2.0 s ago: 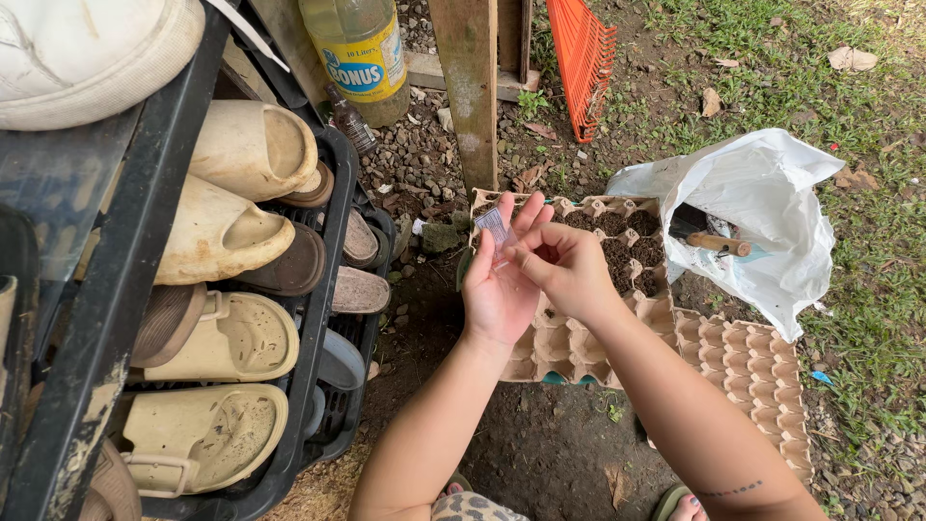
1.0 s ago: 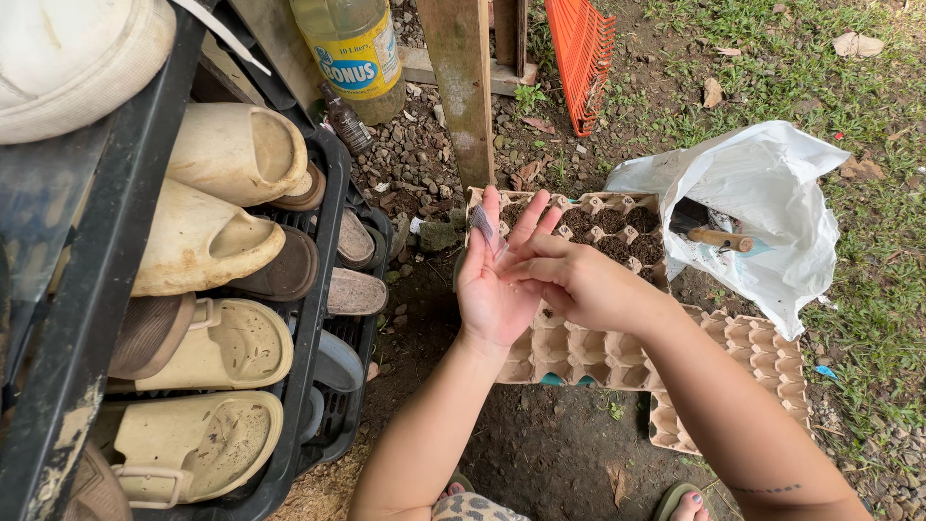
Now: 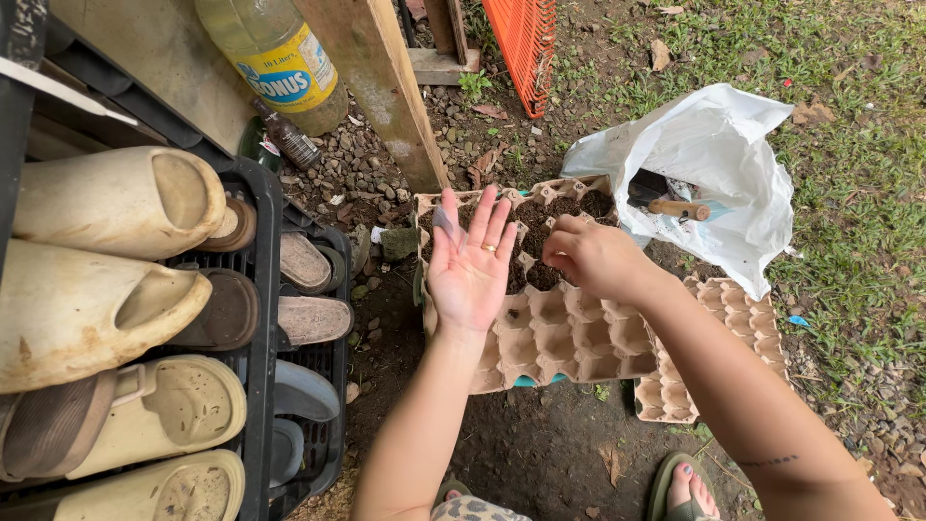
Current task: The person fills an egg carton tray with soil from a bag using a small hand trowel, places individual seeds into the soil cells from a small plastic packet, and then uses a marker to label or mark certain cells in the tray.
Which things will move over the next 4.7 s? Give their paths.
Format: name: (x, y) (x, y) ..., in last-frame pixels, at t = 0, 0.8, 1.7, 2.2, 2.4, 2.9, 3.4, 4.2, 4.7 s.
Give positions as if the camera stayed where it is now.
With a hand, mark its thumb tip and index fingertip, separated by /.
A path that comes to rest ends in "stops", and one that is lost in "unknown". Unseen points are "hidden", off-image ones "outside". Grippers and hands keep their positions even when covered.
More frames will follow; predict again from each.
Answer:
small clear plastic seed packet: (447, 227) (444, 227) (472, 220) (504, 232) (498, 232) (475, 225) (434, 221) stops
left hand: (436, 225)/(450, 188) (433, 226)/(447, 189) (463, 223)/(483, 186) (487, 225)/(525, 193) (480, 228)/(513, 192) (462, 230)/(492, 198) (424, 226)/(449, 195) stops
right hand: (554, 264)/(552, 256) (548, 271)/(550, 270) (549, 257)/(552, 249) (528, 262)/(529, 259) (519, 264)/(525, 262) (503, 258)/(498, 249) (540, 305)/(522, 306) (525, 314)/(518, 315) (521, 317)/(523, 312)

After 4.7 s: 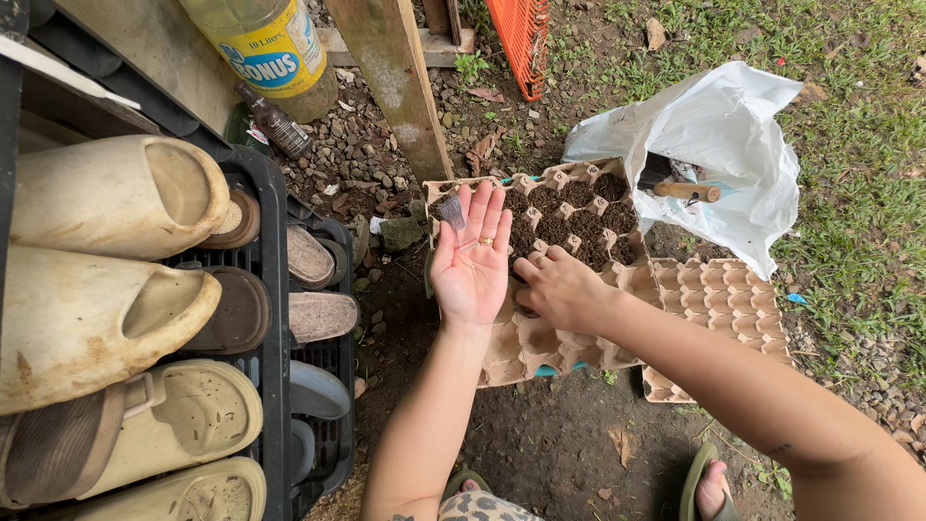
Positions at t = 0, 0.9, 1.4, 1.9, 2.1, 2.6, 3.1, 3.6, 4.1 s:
small clear plastic seed packet: (453, 213) (460, 216) (463, 217) (463, 216) (464, 219) (502, 222) (507, 224) (508, 221) (515, 224)
left hand: (441, 221)/(466, 187) (449, 222)/(474, 188) (450, 221)/(476, 187) (451, 222)/(477, 189) (451, 223)/(477, 191) (491, 226)/(520, 198) (494, 228)/(523, 197) (494, 228)/(515, 187) (497, 226)/(530, 190)
right hand: (536, 308)/(538, 302) (553, 302)/(533, 305) (555, 304)/(546, 310) (558, 306)/(548, 308) (572, 262)/(556, 262) (596, 263)/(595, 262) (601, 262)/(592, 258) (549, 288)/(537, 267) (539, 258)/(546, 257)

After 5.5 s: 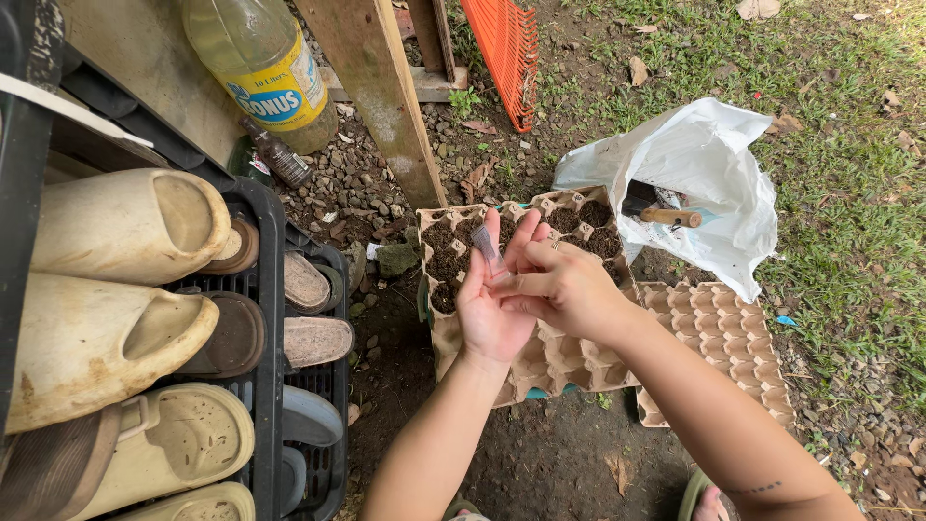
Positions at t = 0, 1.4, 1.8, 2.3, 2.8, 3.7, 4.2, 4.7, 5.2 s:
small clear plastic seed packet: (488, 249) (494, 249) (492, 249) (502, 246) (507, 257) (498, 264) (496, 256) (479, 248) (487, 244)
left hand: (472, 248)/(495, 208) (480, 249)/(501, 215) (479, 249)/(501, 215) (488, 247)/(511, 215) (489, 252)/(518, 214) (473, 253)/(508, 219) (466, 257)/(507, 225) (456, 253)/(481, 215) (463, 251)/(488, 212)
right hand: (512, 312)/(498, 292) (582, 284)/(578, 280) (587, 280)/(575, 275) (568, 264)/(569, 260) (529, 288)/(530, 285) (505, 294)/(504, 284) (501, 288)/(503, 280) (513, 291)/(509, 278) (516, 314)/(506, 291)

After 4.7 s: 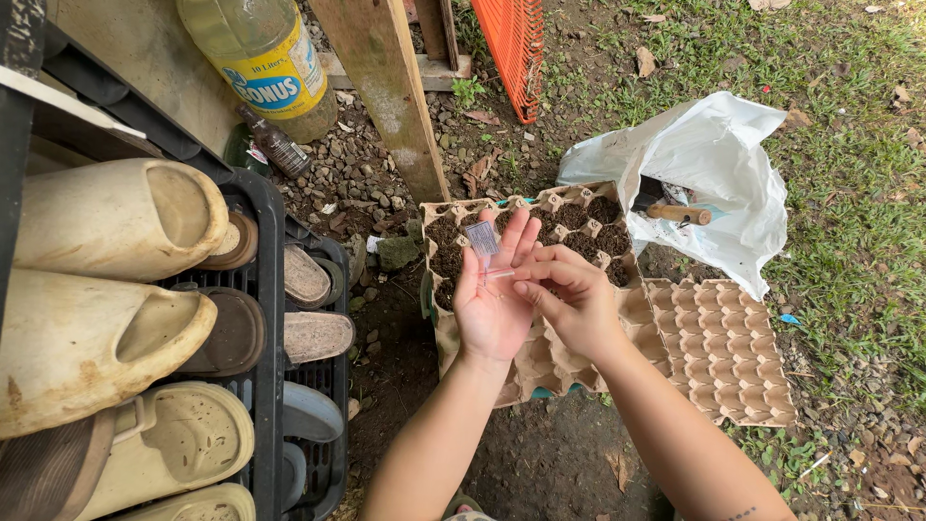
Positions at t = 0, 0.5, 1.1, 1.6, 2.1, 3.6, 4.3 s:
small clear plastic seed packet: (485, 245) (495, 241) (512, 242) (547, 249) (541, 248) (541, 249) (521, 226)
left hand: (462, 249)/(488, 211) (469, 247)/(495, 208) (487, 248)/(509, 213) (522, 250)/(544, 222) (513, 251)/(536, 224) (514, 248)/(535, 221) (469, 254)/(485, 211)
right hand: (520, 289)/(515, 277) (521, 313)/(512, 290) (535, 301)/(537, 292) (613, 272)/(612, 263) (606, 276)/(607, 266) (567, 274)/(566, 272) (534, 245)/(531, 263)

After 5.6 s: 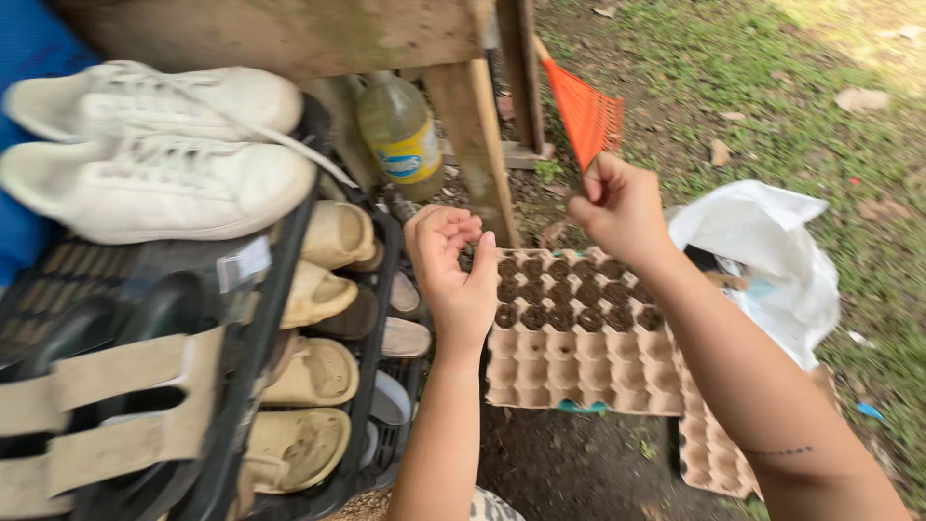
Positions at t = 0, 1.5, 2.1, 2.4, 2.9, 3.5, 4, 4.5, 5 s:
hand trowel with wooden handle: (712, 275) (714, 294) (732, 302) (755, 290) (781, 323) (752, 316) (749, 324) (765, 321) (805, 284)
left hand: (489, 239)/(466, 218) (666, 301)/(654, 267) (662, 299)/(645, 268) (668, 290)/(648, 264) (627, 317)/(631, 296) (641, 353)/(647, 327) (651, 356)/(652, 334) (639, 356)/(640, 330) (639, 342)/(639, 331)
right hand: (570, 197)/(596, 198) (709, 293)/(719, 286) (793, 315)/(798, 309) (838, 313)/(841, 304) (898, 301)/(892, 290) (809, 285)/(808, 280) (775, 301)/(775, 291) (810, 296)/(808, 283) (837, 260)/(846, 257)

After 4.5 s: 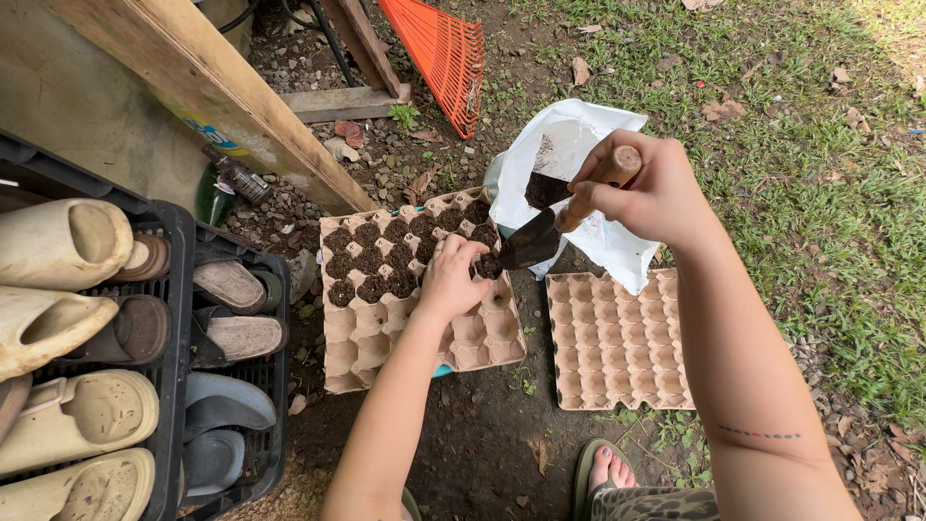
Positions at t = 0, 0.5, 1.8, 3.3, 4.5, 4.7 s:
hand trowel with wooden handle: (561, 223) (622, 173) (621, 194) (504, 226) (526, 221) (526, 218)
left hand: (487, 278)/(484, 252) (487, 265)/(485, 254) (467, 247)/(461, 243) (411, 282)/(414, 281) (421, 278)/(421, 275) (429, 280)/(427, 277)
right hand: (589, 190)/(587, 176) (642, 143)/(649, 139) (691, 201)/(695, 192) (552, 182)/(550, 173) (590, 174)/(582, 165) (592, 173)/(584, 164)

